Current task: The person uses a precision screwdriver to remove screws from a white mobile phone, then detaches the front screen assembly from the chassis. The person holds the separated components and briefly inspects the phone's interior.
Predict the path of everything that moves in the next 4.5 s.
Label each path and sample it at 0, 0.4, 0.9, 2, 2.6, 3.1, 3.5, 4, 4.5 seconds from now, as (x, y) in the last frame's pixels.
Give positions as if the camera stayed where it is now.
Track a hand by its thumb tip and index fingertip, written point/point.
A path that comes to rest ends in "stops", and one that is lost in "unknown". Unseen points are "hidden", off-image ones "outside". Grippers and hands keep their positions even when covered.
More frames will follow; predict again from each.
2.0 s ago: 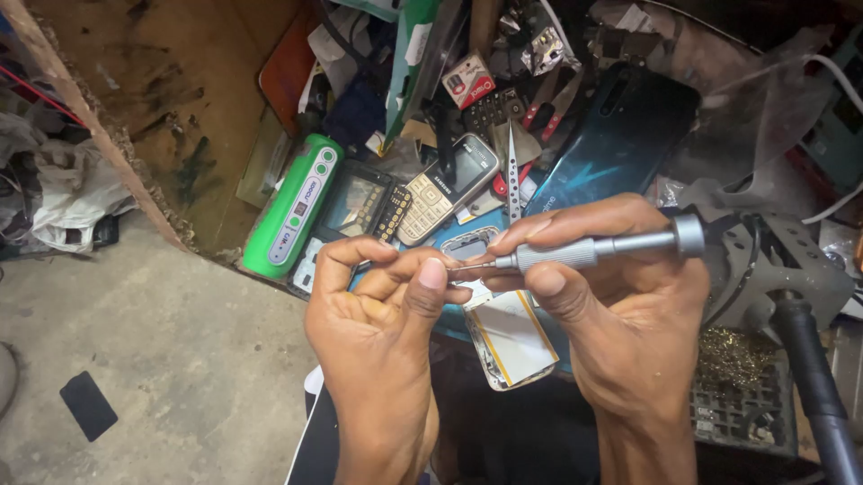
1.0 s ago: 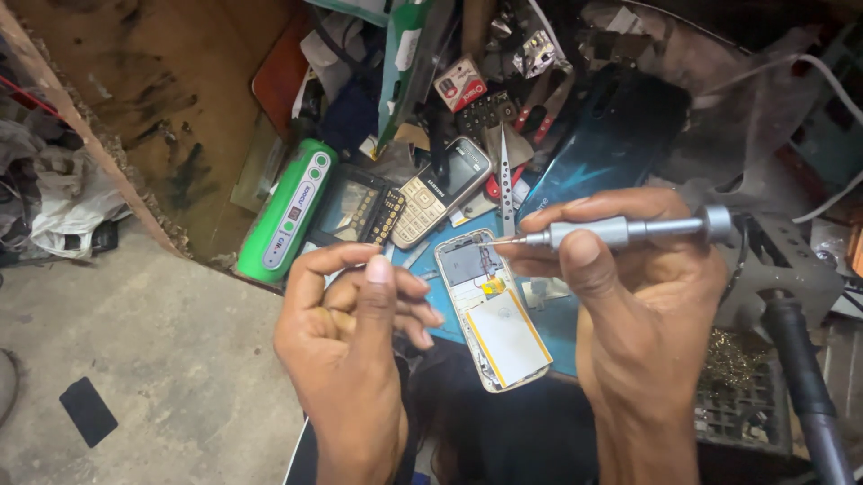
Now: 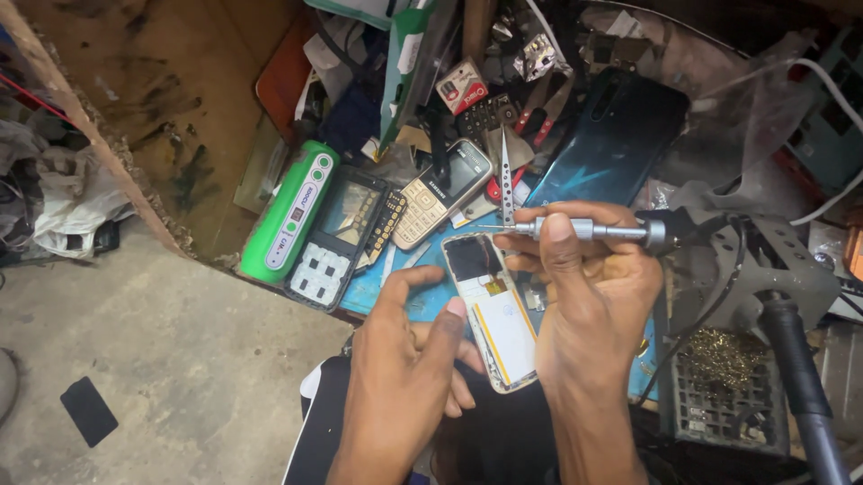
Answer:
silver precision screwdriver: (580, 230) (592, 229) (621, 226) (634, 225) (559, 236) (587, 217) (537, 233) (522, 237) (518, 236)
left hand: (463, 295)/(441, 270) (465, 304)/(453, 279) (454, 293)/(441, 277) (470, 323)/(449, 286) (437, 305)/(433, 260) (452, 300)/(428, 261) (461, 302)/(438, 264) stops
right hand: (555, 221)/(553, 212) (569, 220)/(569, 208) (571, 214)/(580, 209) (581, 211)/(588, 205) (507, 250)/(518, 225) (538, 225)/(579, 190) (499, 252)/(526, 216) (484, 257)/(505, 221) (480, 257)/(502, 223)

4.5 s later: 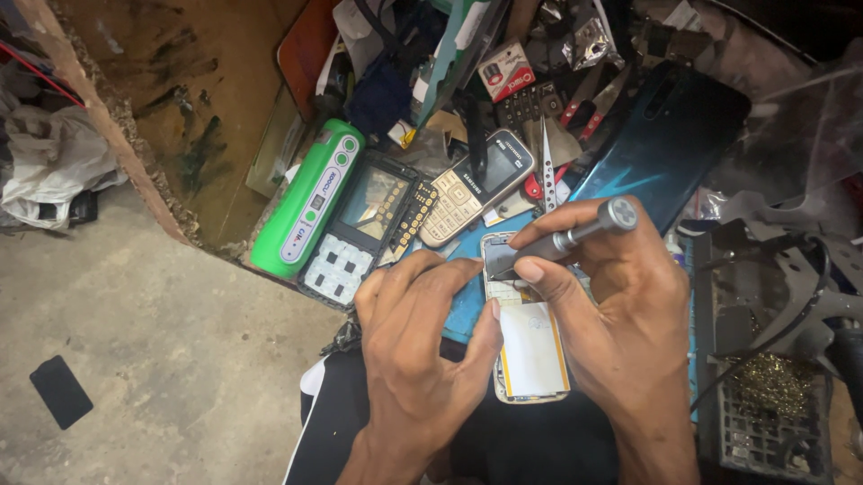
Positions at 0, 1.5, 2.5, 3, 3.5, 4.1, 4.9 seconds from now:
silver precision screwdriver: (562, 241) (545, 246) (541, 223) (550, 223) (551, 231) (544, 231) (539, 237)
left hand: (493, 308)/(474, 267) (494, 310)/(474, 267) (550, 253)/(523, 178) (566, 239)/(549, 200) (551, 248)/(541, 222) (523, 256)/(516, 226) (530, 263)/(524, 220)
right hand: (518, 260)/(544, 225) (501, 265)/(523, 233) (499, 256)/(507, 209) (588, 233)/(588, 166) (576, 231)/(554, 204) (551, 246)/(545, 204) (549, 241)/(547, 207)

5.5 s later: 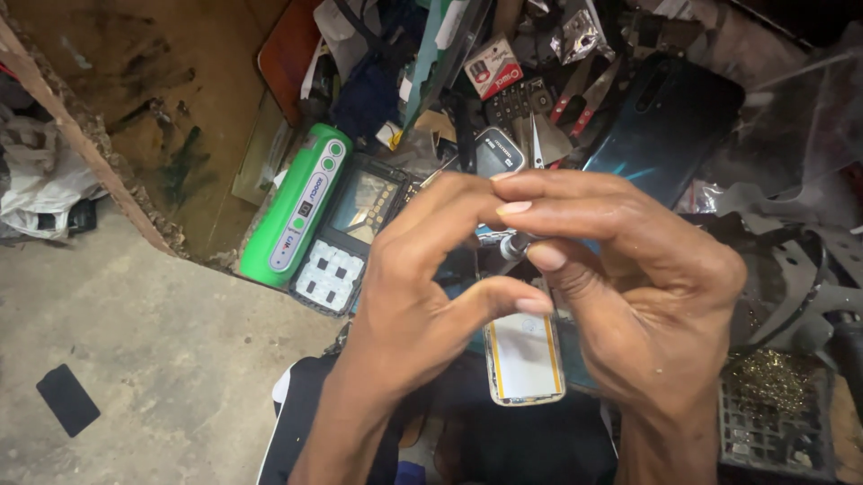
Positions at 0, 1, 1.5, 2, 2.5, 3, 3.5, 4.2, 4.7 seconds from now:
silver precision screwdriver: (518, 244) (519, 241) (511, 244) (514, 248) (520, 245) (519, 244) (516, 248) (516, 243) (542, 228)
left hand: (533, 299)/(510, 223) (516, 258)/(492, 184) (551, 286)/(486, 166) (514, 251)/(473, 167) (517, 265)/(490, 175) (551, 296)/(485, 149) (530, 257)/(477, 150) (529, 275)/(483, 167) (537, 265)/(480, 174)
right hand: (531, 248)/(526, 214) (527, 244)/(523, 206) (552, 260)/(526, 213) (568, 285)/(522, 218) (557, 269)/(527, 213) (547, 254)/(536, 211) (546, 261)/(531, 217) (543, 241)/(536, 205) (523, 253)/(565, 144)

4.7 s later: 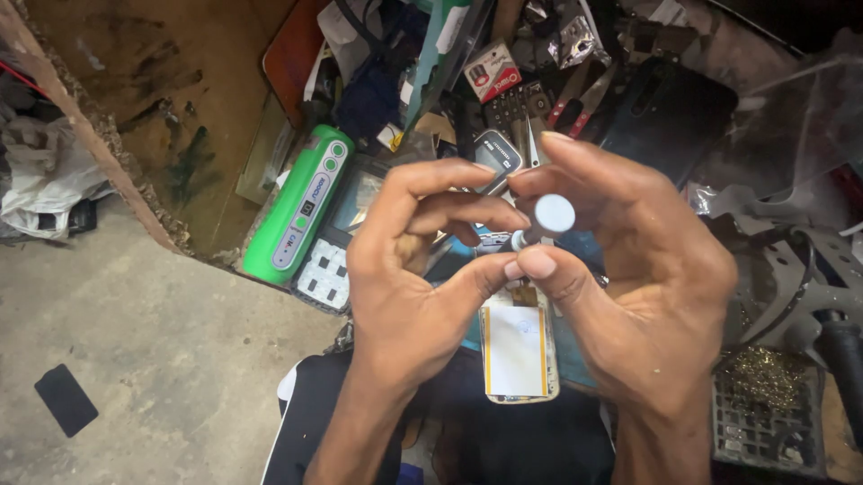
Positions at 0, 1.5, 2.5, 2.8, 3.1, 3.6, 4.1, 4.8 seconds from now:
silver precision screwdriver: (538, 226) (515, 224) (565, 200) (573, 207) (547, 212) (517, 223) stops
opened white mobile phone: (516, 319) (516, 319) (501, 319) stops
left hand: (533, 263)/(477, 174) (452, 236)/(458, 219) (468, 345)/(456, 322) (454, 333)/(439, 311) (463, 330)/(448, 279) stops
right hand: (519, 251)/(560, 144) (504, 258)/(511, 207) (534, 217)/(570, 183) (536, 217)/(576, 190) (518, 236)/(546, 185) (494, 250)/(512, 205) stops

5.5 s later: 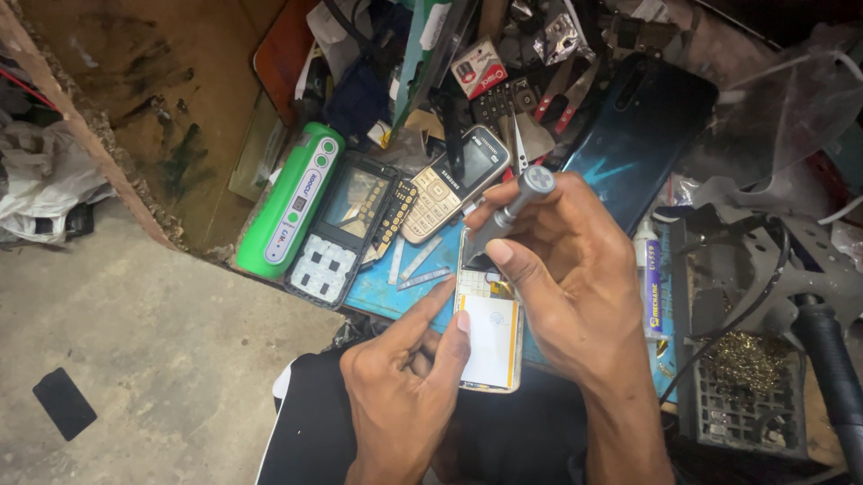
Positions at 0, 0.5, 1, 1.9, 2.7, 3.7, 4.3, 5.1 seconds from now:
silver precision screwdriver: (506, 217) (508, 217) (507, 216) (490, 219) (484, 222) (494, 227) (500, 227) (513, 212)
right hand: (487, 247)/(496, 200) (489, 248)/(499, 200) (487, 247)/(496, 200) (478, 251)/(483, 208) (462, 252)/(489, 224) (454, 254)/(457, 205) (472, 250)/(477, 218) (509, 225)/(485, 174)

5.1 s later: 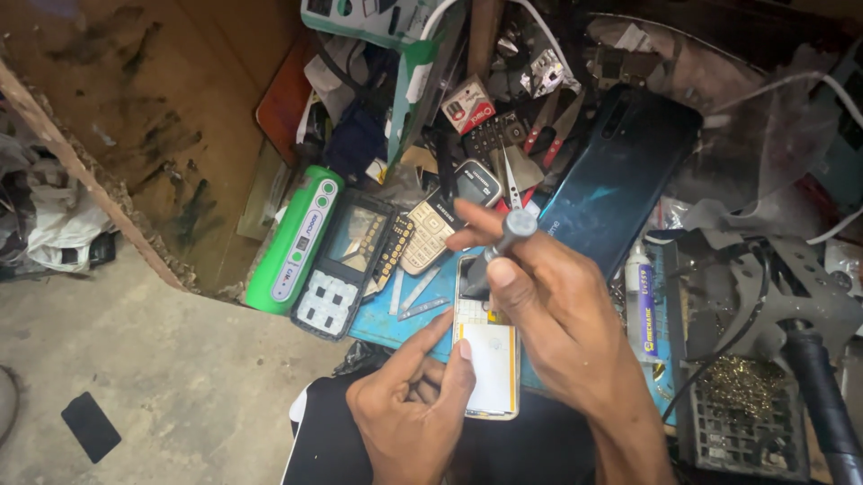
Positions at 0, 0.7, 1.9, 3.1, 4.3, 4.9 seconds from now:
silver precision screwdriver: (499, 249) (488, 258) (501, 259) (482, 264) (477, 253) (497, 256)
right hand: (494, 264)/(473, 212) (460, 267)/(450, 247) (478, 268)/(464, 237) (444, 278)/(450, 264) (452, 271)/(476, 259) (475, 266)/(455, 241)

